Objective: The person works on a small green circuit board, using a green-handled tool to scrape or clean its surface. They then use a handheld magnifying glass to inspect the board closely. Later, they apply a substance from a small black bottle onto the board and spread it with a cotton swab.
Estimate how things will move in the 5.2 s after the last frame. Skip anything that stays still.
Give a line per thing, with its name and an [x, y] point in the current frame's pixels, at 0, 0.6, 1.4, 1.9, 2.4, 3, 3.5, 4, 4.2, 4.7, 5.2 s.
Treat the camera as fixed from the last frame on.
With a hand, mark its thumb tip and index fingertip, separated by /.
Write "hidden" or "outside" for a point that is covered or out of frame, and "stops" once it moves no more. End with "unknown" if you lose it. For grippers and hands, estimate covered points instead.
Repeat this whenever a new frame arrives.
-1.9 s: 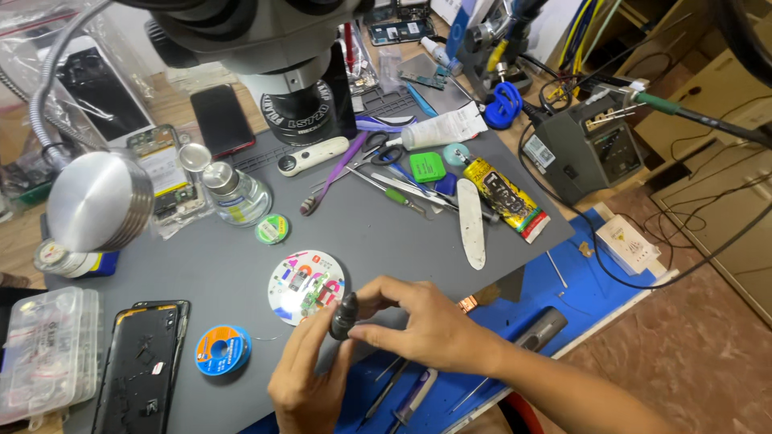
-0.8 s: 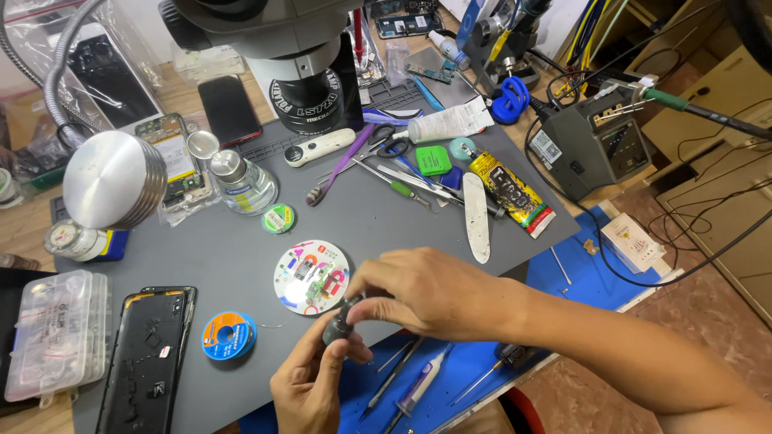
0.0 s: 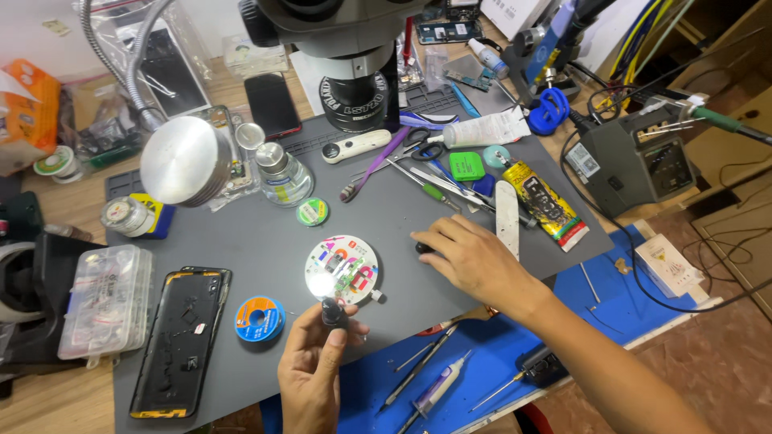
small black bottle: [333, 315] [367, 295] [386, 264] [397, 262] [343, 224] [308, 193] [319, 203] [312, 208] [311, 208] [306, 208] [344, 187]
small green circuit board: [351, 280] [351, 280] [364, 289] [359, 286] [294, 223] [278, 209] [265, 210] [271, 214] [272, 213] [272, 215] [296, 218]
left hand: [339, 333]/[337, 302] [373, 314]/[351, 288] [344, 296]/[331, 283] [343, 297]/[335, 296] [275, 243]/[271, 237] [268, 231]/[251, 211] [246, 233]/[230, 220] [255, 237]/[241, 228] [256, 236]/[243, 228] [257, 237]/[243, 227] [276, 240]/[271, 223]
right hand: [424, 257]/[414, 236] [368, 311]/[362, 294] [385, 278]/[386, 253] [396, 278]/[396, 251] [347, 242]/[339, 214] [312, 205]/[301, 182] [323, 223]/[324, 190] [317, 224]/[314, 193] [317, 222]/[314, 193] [313, 225]/[308, 196] [348, 207]/[352, 175]

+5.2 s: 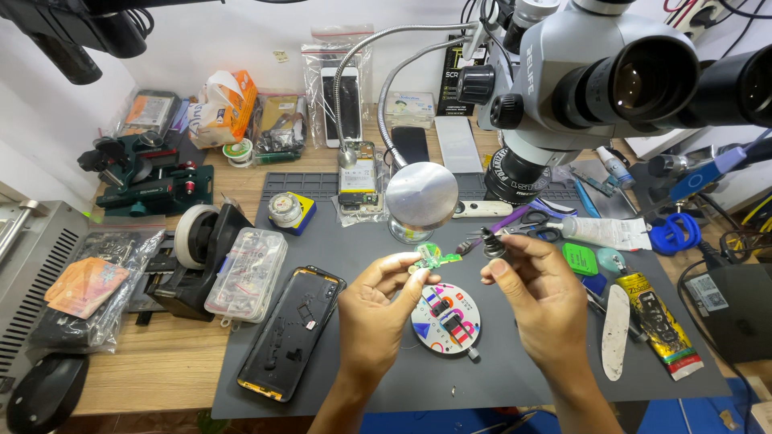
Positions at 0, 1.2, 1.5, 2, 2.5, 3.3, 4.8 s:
small black bottle: [495, 247] [472, 300] [485, 296] [516, 305] [501, 298] stops
small green circuit board: [435, 259] [434, 297] [440, 300] [435, 313] [425, 308] [436, 310] [436, 308]
left hand: [425, 274]/[420, 257] [430, 306]/[430, 284] [428, 307]/[428, 288] [432, 319]/[430, 303] [422, 316]/[415, 300] [425, 323]/[418, 306] [430, 331]/[421, 317]
right hand: [495, 266]/[503, 239] [476, 313]/[478, 288] [487, 314]/[491, 287] [513, 320]/[518, 294] [570, 288]/[569, 274] [597, 290]/[598, 299] [456, 323]/[456, 316]

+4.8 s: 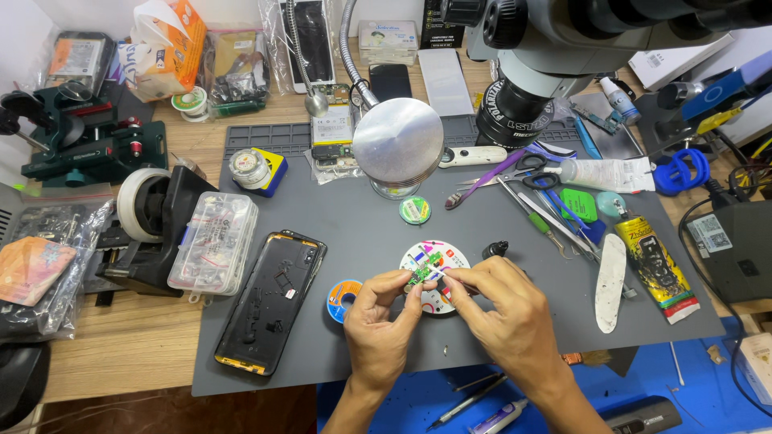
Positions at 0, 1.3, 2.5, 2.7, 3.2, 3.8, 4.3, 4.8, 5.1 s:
small green circuit board: [426, 268] [424, 269] [427, 269] [426, 268] [428, 273] [429, 272] [428, 272] [418, 228] [369, 184]
white cotton swab: [444, 276] [438, 280] [440, 283] [446, 283] [458, 276] [446, 277] [458, 275] [542, 253] [530, 258]
left hand: [420, 292]/[410, 278] [420, 293]/[411, 280] [419, 293]/[411, 279] [419, 293]/[411, 279] [420, 292]/[412, 274] [421, 291]/[413, 274] [421, 292]/[413, 274] [404, 243]/[400, 224] [379, 191]/[373, 172]
right hand: [448, 283]/[448, 276] [449, 284]/[443, 287] [453, 281]/[444, 292] [461, 279]/[445, 290] [471, 281]/[464, 270] [455, 278]/[452, 275] [461, 277]/[458, 271] [553, 264]/[547, 251] [539, 267]/[539, 258]

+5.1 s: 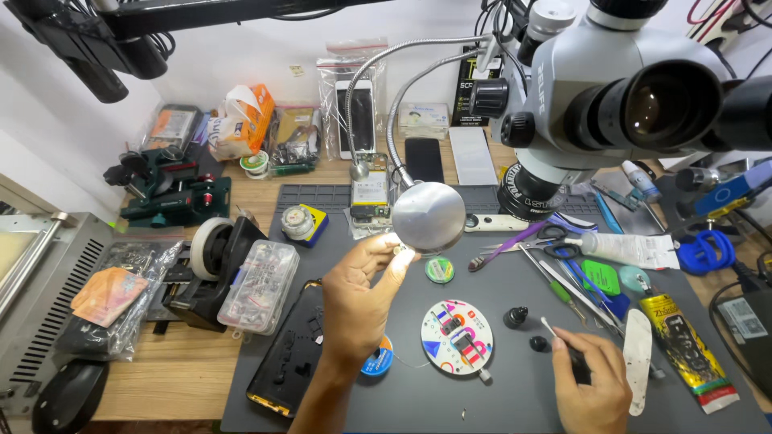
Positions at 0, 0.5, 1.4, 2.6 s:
small green circuit board: [402, 248] [404, 253] [427, 259] [284, 307]
white cotton swab: [550, 329] [559, 328] [562, 331] [508, 349]
left hand: [410, 255]/[406, 239] [410, 260]/[407, 246] [413, 272]/[407, 257] [283, 331]/[270, 318]
right hand: [560, 338]/[560, 330] [568, 343]/[568, 330] [570, 348]/[568, 331] [312, 245]/[316, 209]

